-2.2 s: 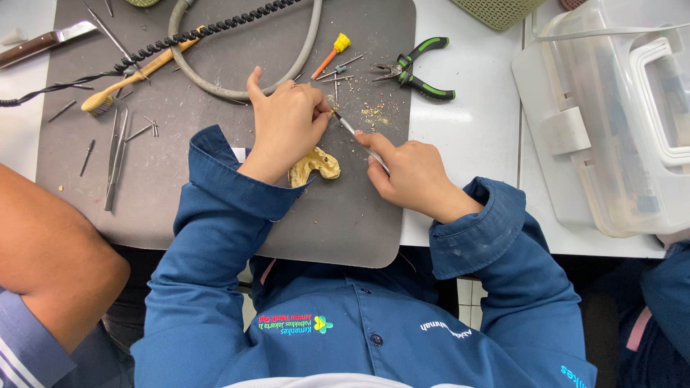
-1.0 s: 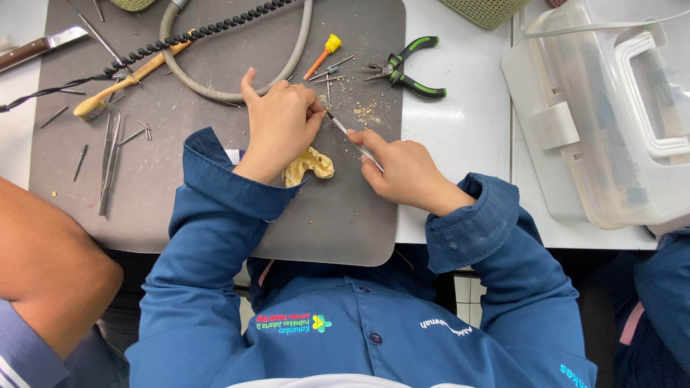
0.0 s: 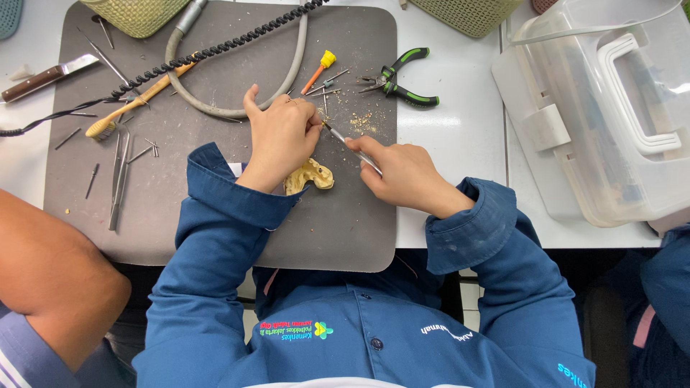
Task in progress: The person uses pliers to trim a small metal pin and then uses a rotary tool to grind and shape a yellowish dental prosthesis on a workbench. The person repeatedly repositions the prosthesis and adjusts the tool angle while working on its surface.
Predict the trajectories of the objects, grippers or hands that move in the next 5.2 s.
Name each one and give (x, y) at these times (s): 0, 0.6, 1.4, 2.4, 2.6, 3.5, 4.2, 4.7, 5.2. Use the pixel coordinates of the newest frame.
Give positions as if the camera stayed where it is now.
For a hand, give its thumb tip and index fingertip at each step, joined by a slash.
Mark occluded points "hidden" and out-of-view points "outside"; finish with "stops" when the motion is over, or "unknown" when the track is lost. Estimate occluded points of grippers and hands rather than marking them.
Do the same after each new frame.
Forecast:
silver scalpel: (350, 145) (342, 142) (360, 108) (366, 116) (369, 114) (370, 114) (371, 110) (361, 110) (357, 105)
small yellowish dental prosthesis piece: (323, 121) (321, 120) (329, 107) (368, 144) (368, 145) (368, 146) (368, 144) (356, 141) (352, 135)
left hand: (315, 124)/(315, 129) (311, 120)/(312, 127) (325, 113)/(322, 116) (359, 146)/(360, 143) (361, 147)/(355, 143) (363, 144)/(359, 140) (365, 146)/(361, 137) (349, 142)/(347, 140) (348, 138)/(344, 133)
right hand: (367, 167)/(351, 147) (355, 162)/(341, 139) (377, 139)/(363, 102) (375, 148)/(371, 148) (376, 149)/(372, 148) (376, 151)/(373, 149) (374, 149)/(373, 144) (361, 148)/(361, 141) (357, 142)/(356, 135)

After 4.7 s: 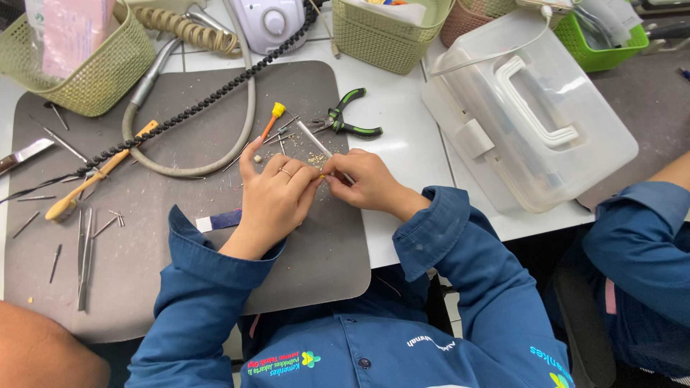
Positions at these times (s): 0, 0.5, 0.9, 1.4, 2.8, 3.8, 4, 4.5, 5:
silver scalpel: (321, 147) (317, 142) (314, 134) (303, 129) (310, 132) (329, 126) (328, 129) (327, 129) (318, 138)
small yellowish dental prosthesis piece: (322, 176) (318, 170) (313, 159) (301, 151) (312, 159) (318, 158) stops
left hand: (316, 177)/(313, 176) (314, 174)/(310, 170) (305, 161)/(303, 157) (295, 149)/(293, 145) (309, 162)/(310, 159) (308, 159)/(315, 154) (319, 169)/(318, 158) (316, 164)/(315, 161) (316, 167)/(310, 166)
right hand: (328, 181)/(327, 175) (324, 177)/(322, 170) (314, 163)/(309, 156) (295, 155)/(291, 148) (313, 164)/(313, 163) (326, 161)/(325, 157) (326, 165)/(326, 159) (329, 169)/(327, 161) (326, 173)/(326, 169)

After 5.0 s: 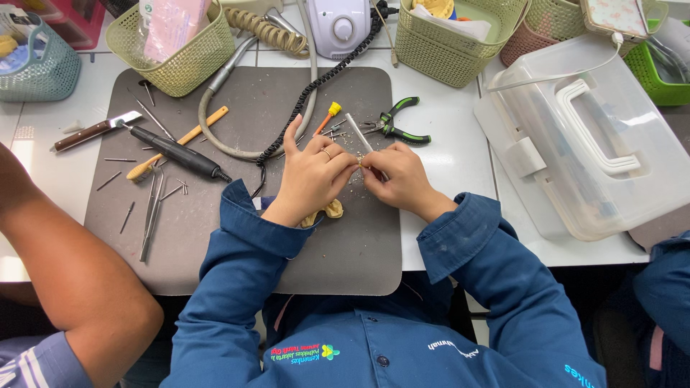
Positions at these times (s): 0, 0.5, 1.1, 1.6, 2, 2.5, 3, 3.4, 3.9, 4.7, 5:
silver scalpel: (362, 138) (351, 137) (349, 126) (344, 128) (349, 131) (364, 127) (372, 126) (376, 123) (360, 161) (359, 184) (358, 182)
small yellowish dental prosthesis piece: (360, 162) (351, 160) (342, 156) hidden hidden hidden hidden hidden (339, 156) stops
left hand: (356, 165)/(351, 164) (348, 159)/(345, 167) (340, 157)/(331, 168) (337, 157)/(329, 166) (340, 158)/(332, 168) (328, 143)/(318, 148) (339, 149)/(326, 151) (344, 157)/(340, 152) (338, 163)/(334, 162) (334, 163)/(330, 164) (332, 166)/(329, 164)
right hand: (365, 172)/(365, 169) (348, 165)/(364, 166) (343, 157)/(352, 163) (336, 158)/(347, 164) (347, 160)/(352, 164) (362, 156)/(362, 155) (365, 151)/(367, 155) (373, 147)/(366, 142) (373, 183)/(357, 154) (374, 207)/(359, 181) (374, 203)/(358, 179)

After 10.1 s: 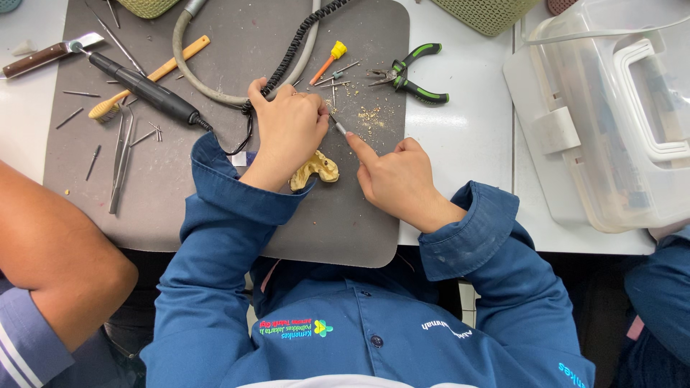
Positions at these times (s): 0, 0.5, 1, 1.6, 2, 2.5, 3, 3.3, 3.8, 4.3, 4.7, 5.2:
silver scalpel: (349, 139) (348, 137) (349, 136) (346, 133) (346, 133) (373, 103) (362, 96) (367, 106) (362, 111) (378, 86) (393, 82) (386, 81)
small yellowish dental prosthesis piece: (329, 110) (328, 110) (329, 110) (329, 110) (329, 110) (355, 121) (358, 122) (362, 118) (361, 125) (362, 119) hidden hidden
left hand: (322, 111)/(320, 117) (322, 111)/(321, 116) (324, 109)/(319, 114) (324, 107)/(320, 111) (320, 113)/(319, 117) (348, 126)/(344, 123) (352, 128)/(345, 125) (353, 120)/(346, 127) (359, 129)/(354, 132) (354, 117)/(346, 122) (340, 105)/(334, 105) (330, 110)/(324, 107)
right hand: (365, 164)/(349, 135) (361, 162)/(345, 132) (362, 160)/(347, 132) (358, 157)/(343, 129) (360, 153)/(345, 126) (365, 131)/(362, 121) (361, 133)/(362, 129) (365, 122)/(362, 123) (370, 127)/(363, 127) (374, 115)/(374, 111) (384, 104)/(387, 106) (379, 106)/(374, 97)

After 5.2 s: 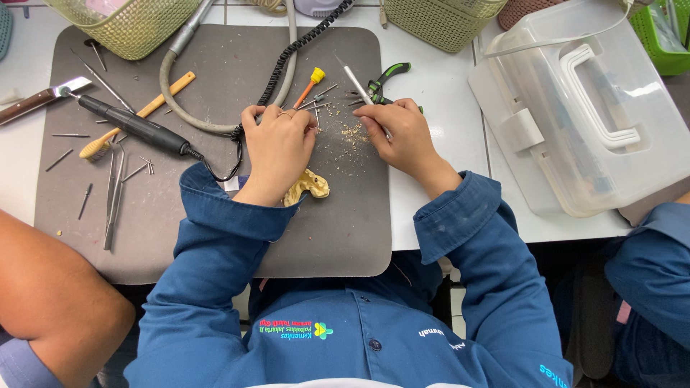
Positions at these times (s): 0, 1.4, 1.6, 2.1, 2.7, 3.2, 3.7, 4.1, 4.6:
silver scalpel: (365, 98) (342, 148) (343, 147) (339, 150) (333, 151) (332, 152) (331, 152) stops
left hand: (315, 129)/(309, 127) (301, 133)/(299, 128) (304, 136)/(300, 132) (303, 133)/(300, 133) (304, 126)/(301, 129) stops
right hand: (361, 121)/(356, 113) (361, 171)/(343, 148) (364, 170)/(347, 146) (360, 173)/(342, 149) (349, 177)/(333, 153) (345, 177)/(329, 152) (344, 176)/(330, 151) (342, 176)/(329, 151) (338, 173)/(325, 149)

